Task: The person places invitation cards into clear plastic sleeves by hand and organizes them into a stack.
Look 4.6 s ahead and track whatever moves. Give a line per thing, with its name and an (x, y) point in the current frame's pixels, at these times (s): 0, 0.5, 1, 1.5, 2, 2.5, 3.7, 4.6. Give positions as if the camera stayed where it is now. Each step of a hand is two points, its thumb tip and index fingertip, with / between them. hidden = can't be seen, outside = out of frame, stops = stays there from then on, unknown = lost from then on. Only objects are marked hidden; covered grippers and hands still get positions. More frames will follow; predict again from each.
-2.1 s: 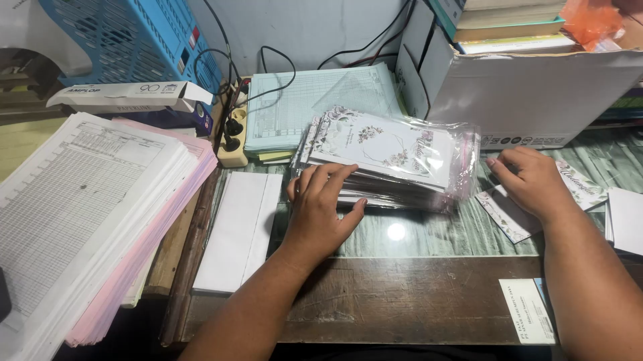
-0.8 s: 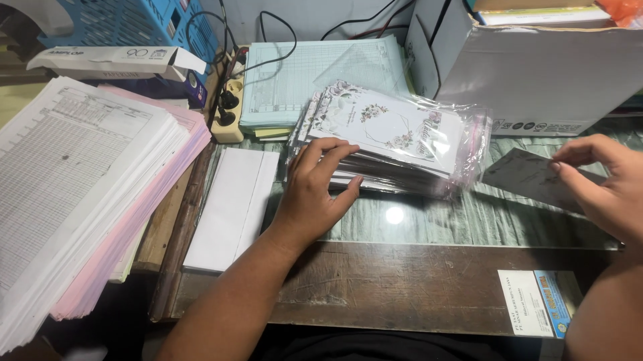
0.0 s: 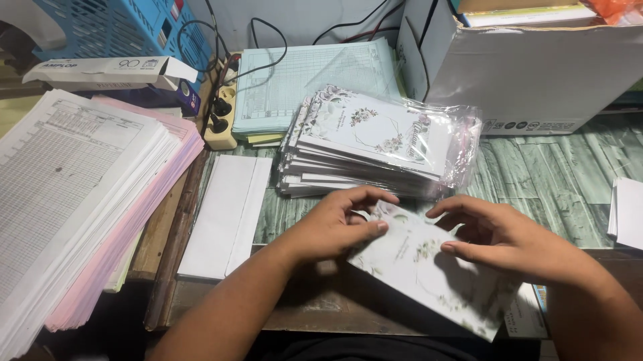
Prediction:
floral invitation card: (432, 269) (421, 233) (410, 237) (407, 227) (411, 221) (408, 220) (420, 227) (413, 225)
white envelope: (223, 217) (223, 217) (223, 217) (223, 217) (223, 217) (223, 217) (241, 221) (230, 166)
left hand: (384, 229)/(397, 205) (390, 265)/(394, 189) (396, 291)/(405, 194) (404, 279)/(402, 180) (407, 265)/(405, 182) (412, 260)/(400, 180) (285, 192)/(261, 191) (212, 202)/(227, 178)
right hand: (445, 247)/(427, 223) (464, 216)/(447, 190) (463, 205)/(443, 178) (453, 263)/(440, 154) (425, 252)/(440, 152) (412, 247)/(425, 151) (468, 211)/(453, 222) (455, 209)/(441, 226)

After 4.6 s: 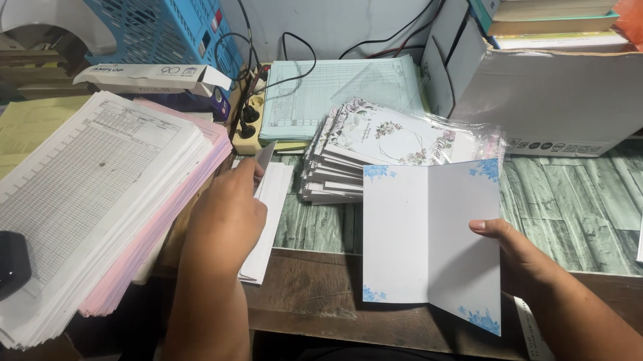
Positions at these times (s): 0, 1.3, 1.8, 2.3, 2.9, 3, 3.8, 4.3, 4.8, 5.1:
floral invitation card: (432, 239) (400, 209) (405, 210) (387, 229) (446, 228) (444, 214) (473, 260) (471, 302) (448, 291) (448, 290)
white envelope: (259, 170) (463, 239) (467, 238) (456, 240) (478, 152) (477, 154) (468, 198) (443, 270) (424, 273) (424, 270)
left hand: (240, 203)/(255, 182) (404, 199)/(389, 167) (339, 178)/(416, 195) (358, 186)/(379, 203) (421, 235)/(426, 212) (413, 233)/(417, 212) (389, 216)/(390, 177) (383, 71)/(411, 76) (414, 101)/(417, 82) (416, 77)/(418, 64)
right hand: (475, 225)/(460, 242) (497, 240)/(504, 225) (515, 210)/(487, 203) (479, 205)/(488, 160) (509, 204)/(494, 169) (522, 217)/(494, 175) (505, 257)/(483, 231) (511, 295)/(484, 263) (490, 306)/(467, 267) (494, 291)/(468, 261)

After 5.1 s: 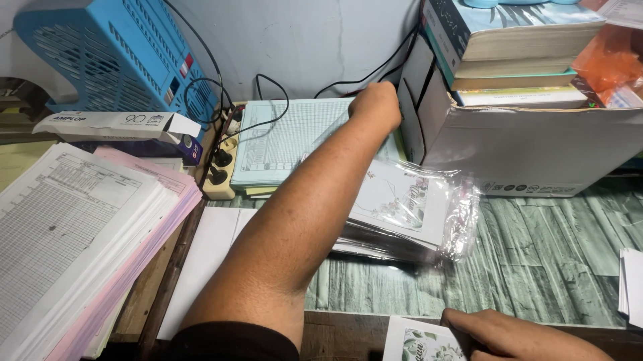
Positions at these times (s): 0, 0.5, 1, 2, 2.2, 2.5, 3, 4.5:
floral invitation card: (427, 344) outside outside (464, 343) (449, 335) outside (431, 351) (511, 177)
white envelope: (397, 331) hidden hidden hidden hidden hidden (389, 333) (601, 108)
clear plastic sleeve: (347, 120) (384, 101) (396, 224) (438, 284) (420, 287) (406, 336) (358, 311) (398, 342)
left hand: (387, 117)/(389, 103) (386, 90)/(391, 67) (400, 246)/(420, 237) (402, 344)/(425, 252) (393, 319)/(406, 272) (387, 335)/(408, 302) (365, 252)/(365, 233) (385, 314)/(395, 276)
right hand: (472, 349)/(447, 309) outside outside (517, 338)/(502, 315) (499, 330)/(485, 308) outside (461, 334)/(453, 318) (528, 205)/(548, 210)

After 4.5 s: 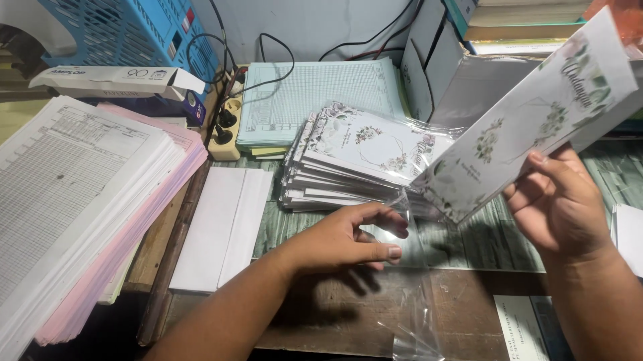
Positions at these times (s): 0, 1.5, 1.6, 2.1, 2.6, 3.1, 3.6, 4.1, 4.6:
floral invitation card: (517, 130) (424, 130) (419, 138) (393, 148) (407, 151) (418, 143) (403, 190) (389, 209) (427, 181)
white envelope: (611, 55) (420, 32) (406, 42) (401, 58) (436, 55) (466, 62) (424, 144) (451, 125) (476, 108)
clear plastic sleeve: (407, 281) (393, 285) (391, 286) (394, 257) (391, 237) (397, 199) (403, 198) (410, 193) (443, 162)
left hand: (396, 254)/(403, 225) (392, 241)/(391, 227) (391, 238)/(385, 218) (382, 213)/(378, 186) (371, 200)/(368, 176) (366, 199)/(370, 183) (359, 189)/(363, 175) (374, 188)/(369, 170) (358, 243)/(356, 226)
right hand: (533, 156)/(551, 161) (461, 119)/(468, 102) (454, 123)/(456, 105) (424, 142)/(432, 127) (446, 164)/(428, 128) (447, 173)/(430, 141) (468, 184)/(466, 133) (455, 213)/(445, 148) (523, 131)/(531, 112)

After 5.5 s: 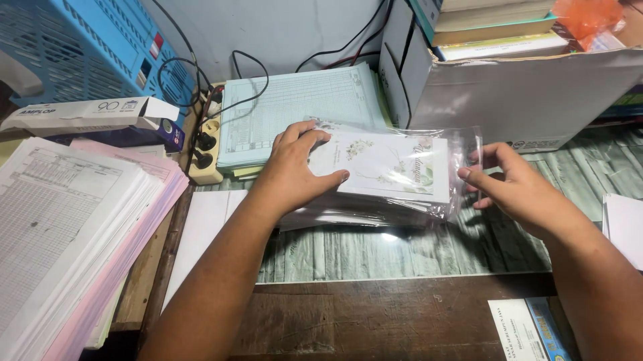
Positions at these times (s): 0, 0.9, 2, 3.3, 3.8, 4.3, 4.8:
floral invitation card: (374, 162) (371, 164) (371, 164) (437, 192) (456, 271) (422, 263) (412, 243)
white envelope: (440, 168) (439, 166) (439, 167) (504, 153) hidden hidden hidden
clear plastic sleeve: (394, 164) (389, 166) (387, 165) (460, 170) (459, 255) (433, 246) (422, 222)
bundle of sleeved invitations: (380, 198) (383, 190) (383, 183) (463, 179) (459, 251) (439, 239) (426, 209)
left hand: (346, 176)/(329, 141) (343, 182)/(327, 145) (331, 166)/(321, 141) (361, 262)/(358, 106) (385, 270)/(403, 209) (368, 247)/(372, 214) (362, 237)/(359, 207)
right hand: (464, 170)/(469, 164) (444, 178)/(438, 178) (442, 159)/(434, 178) (507, 137)/(483, 112) (498, 241)/(533, 231) (614, 188)/(510, 134) (434, 255)/(453, 204)

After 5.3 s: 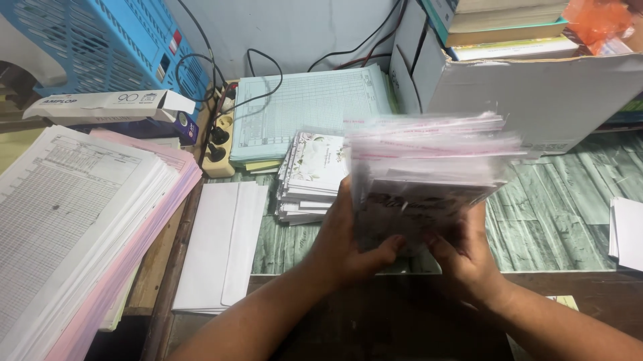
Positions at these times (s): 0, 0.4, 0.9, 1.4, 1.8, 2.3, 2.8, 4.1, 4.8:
floral invitation card: (412, 221) (408, 224) (410, 221) (406, 223) (401, 221) (404, 223) (402, 219) (432, 224) outside
clear plastic sleeve: (420, 201) (416, 204) (419, 197) (414, 201) (407, 197) (412, 201) (408, 197) (438, 195) outside
bundle of sleeved invitations: (424, 183) (421, 186) (422, 180) (417, 185) (413, 183) (415, 187) (412, 185) (438, 187) (641, 149)
left hand: (398, 243)/(370, 170) (378, 225)/(359, 171) (408, 240)/(361, 164) (395, 231)/(344, 167) (389, 226)/(352, 160) (393, 232)/(363, 164) (379, 234)/(367, 175) (391, 240)/(388, 209) (396, 254)/(402, 243)
right hand: (430, 233)/(446, 182) (429, 224)/(449, 177) (427, 235)/(486, 170) (436, 222)/(480, 159) (421, 222)/(439, 169) (417, 235)/(439, 181) (408, 230)/(436, 191) (447, 226)/(453, 197) outside

